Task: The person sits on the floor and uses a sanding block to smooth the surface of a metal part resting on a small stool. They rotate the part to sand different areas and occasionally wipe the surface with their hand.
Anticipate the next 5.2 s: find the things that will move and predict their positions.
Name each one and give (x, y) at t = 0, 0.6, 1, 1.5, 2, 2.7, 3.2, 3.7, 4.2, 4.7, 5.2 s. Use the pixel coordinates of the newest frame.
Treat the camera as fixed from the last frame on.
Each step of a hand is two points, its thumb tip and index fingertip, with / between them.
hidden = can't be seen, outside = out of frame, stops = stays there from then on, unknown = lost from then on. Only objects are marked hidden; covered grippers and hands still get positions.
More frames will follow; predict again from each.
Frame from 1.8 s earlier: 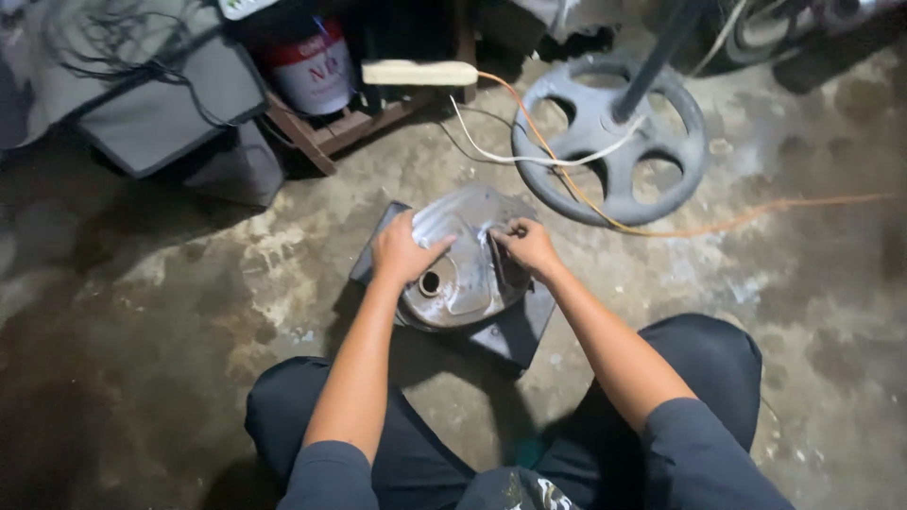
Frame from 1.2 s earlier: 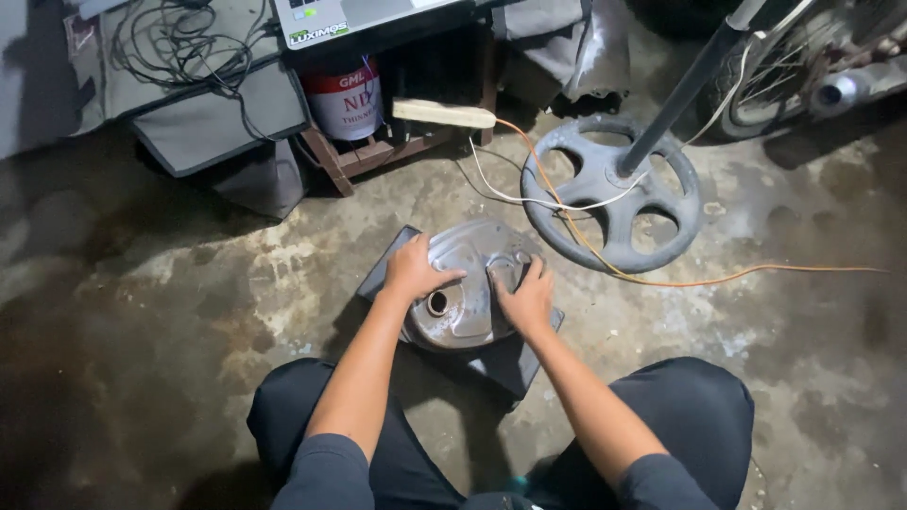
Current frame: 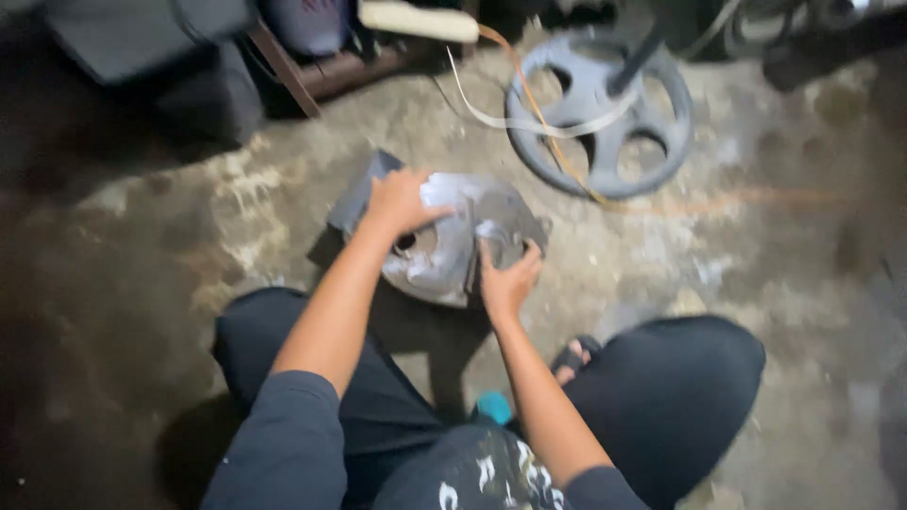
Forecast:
dark sanding block: (507, 252) (499, 245) (494, 232) (487, 202) (487, 221) (488, 213) (490, 221) (489, 231) (491, 226) (490, 233) (489, 245)
right hand: (480, 244)/(524, 240) (471, 235)/(518, 227) (468, 225)/(512, 213) (463, 194)/(504, 181) (467, 215)/(499, 205) (465, 203)/(502, 197) (469, 213)/(508, 207) (466, 224)/(501, 217) (468, 222)/(501, 214) (470, 224)/(503, 217) (467, 235)/(500, 229)

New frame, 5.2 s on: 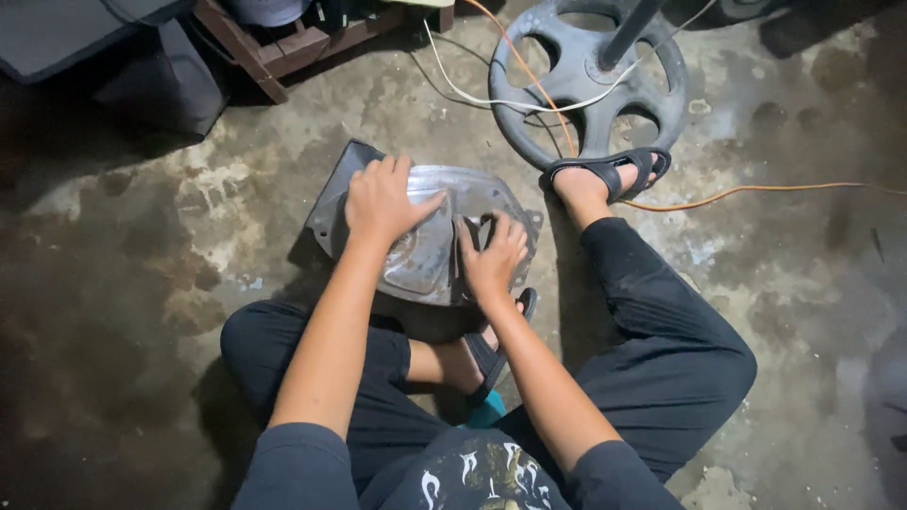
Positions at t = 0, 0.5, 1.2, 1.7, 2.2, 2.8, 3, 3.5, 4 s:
dark sanding block: (479, 232) (484, 214) (481, 226) (469, 198) (479, 225) (471, 183) (483, 218) (471, 187) (467, 173)
left hand: (448, 195)/(404, 176) (449, 199)/(406, 178) (447, 187)/(407, 174) (437, 180)/(408, 175) (436, 172)/(403, 167) (434, 171)/(404, 167) (430, 179)/(407, 157) (433, 167)/(410, 151) (427, 183)/(420, 158)
right hand: (455, 224)/(490, 214) (457, 209)/(498, 199) (456, 219)/(491, 208) (453, 213)/(473, 184) (461, 224)/(478, 214) (449, 175)/(477, 169) (461, 212)/(485, 205) (456, 195)/(478, 177) (452, 184)/(470, 162)

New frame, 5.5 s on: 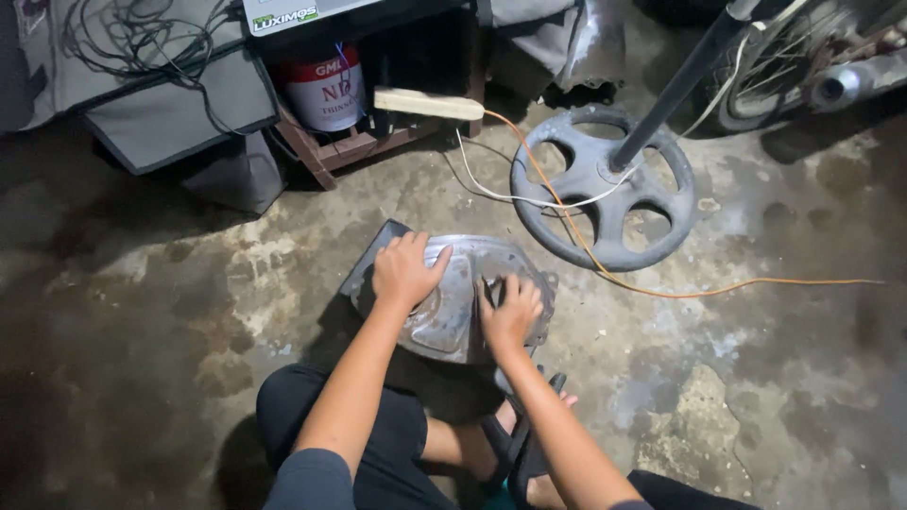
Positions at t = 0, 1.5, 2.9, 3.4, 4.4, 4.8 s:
dark sanding block: (493, 292) (489, 273) (483, 285) (484, 285) (493, 258) (492, 257)
left hand: (451, 249)/(425, 244) (465, 269)/(424, 239) (465, 270)/(425, 243) (466, 270)/(426, 242) (461, 256)/(425, 244) (460, 255)/(426, 245)
right hand: (476, 285)/(500, 283) (469, 266)/(497, 260) (463, 280)/(494, 269) (461, 283)/(499, 271) (471, 258)/(506, 242) (471, 259)/(504, 242)

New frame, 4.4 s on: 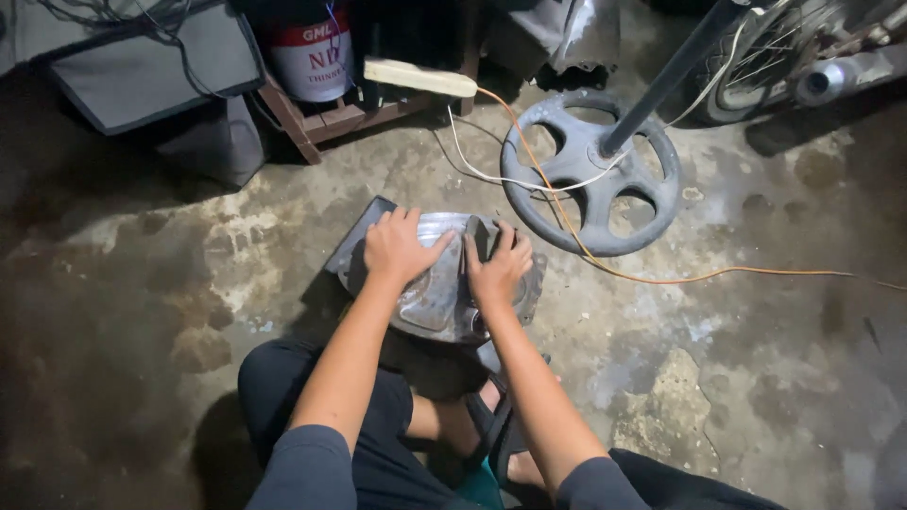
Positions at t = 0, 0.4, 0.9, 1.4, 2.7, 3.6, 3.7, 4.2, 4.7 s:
dark sanding block: (485, 238) (484, 237) (487, 253) (489, 273) (485, 263) (484, 249) (481, 236) (485, 251) (488, 269)
right hand: (462, 238)/(498, 222) (462, 238)/(496, 223) (466, 253)/(500, 234) (467, 271)/(501, 257) (466, 260)/(497, 248) (465, 249)/(494, 235) (464, 234)/(491, 223) (466, 245)/(496, 235) (468, 263)/(496, 252)

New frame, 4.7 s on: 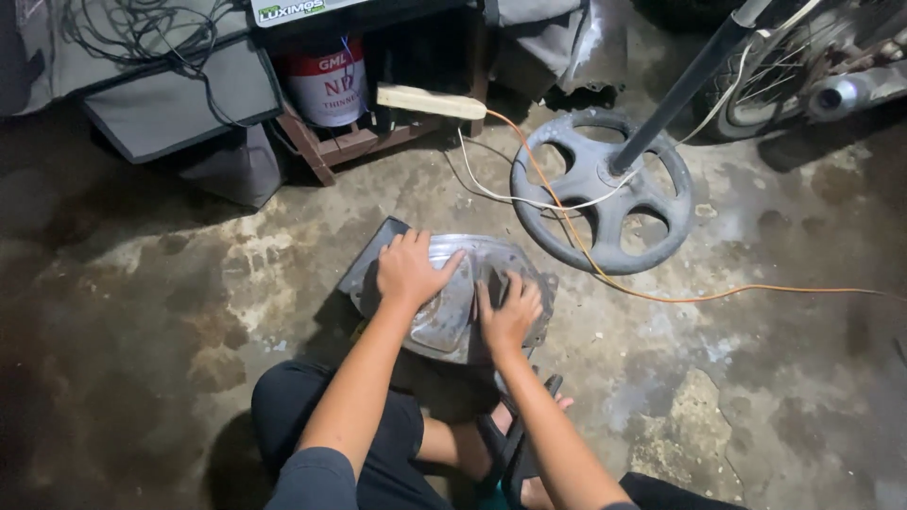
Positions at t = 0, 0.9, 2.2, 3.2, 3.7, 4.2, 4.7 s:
dark sanding block: (496, 290) (494, 289) (496, 284) (486, 257) (493, 277) (494, 292) (493, 289)
right hand: (476, 284)/(504, 273) (476, 287)/(504, 276) (474, 282)/(507, 271) (465, 252)/(496, 244) (472, 268)/(503, 262) (474, 287)/(505, 277) (473, 284)/(501, 274)

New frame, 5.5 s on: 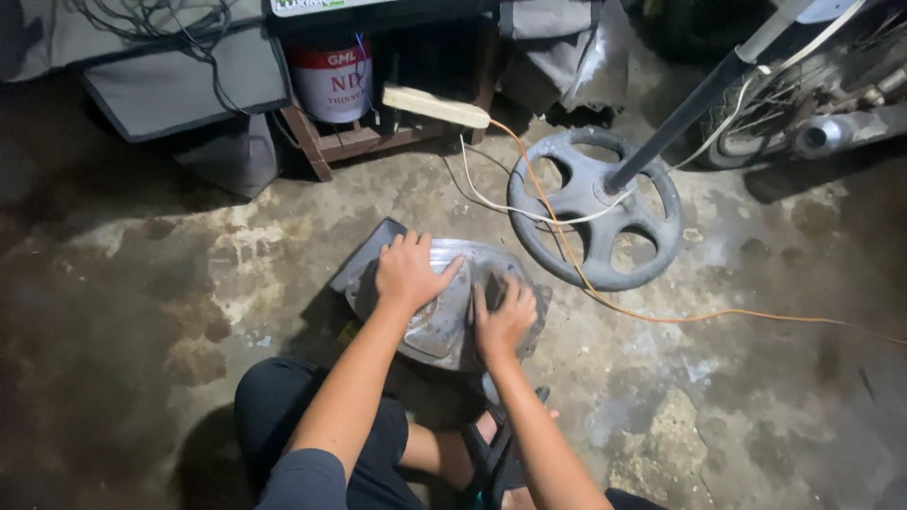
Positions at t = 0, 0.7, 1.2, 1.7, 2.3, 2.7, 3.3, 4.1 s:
dark sanding block: (493, 293) (491, 267) (488, 268) (491, 270) (495, 308) (494, 283) (493, 305) (487, 266)
right hand: (474, 285)/(503, 278) (472, 262)/(498, 256) (469, 263)/(500, 256) (472, 267)/(502, 261) (475, 302)/(504, 294) (475, 277)/(506, 271) (474, 300)/(502, 292) (469, 261)/(499, 257)

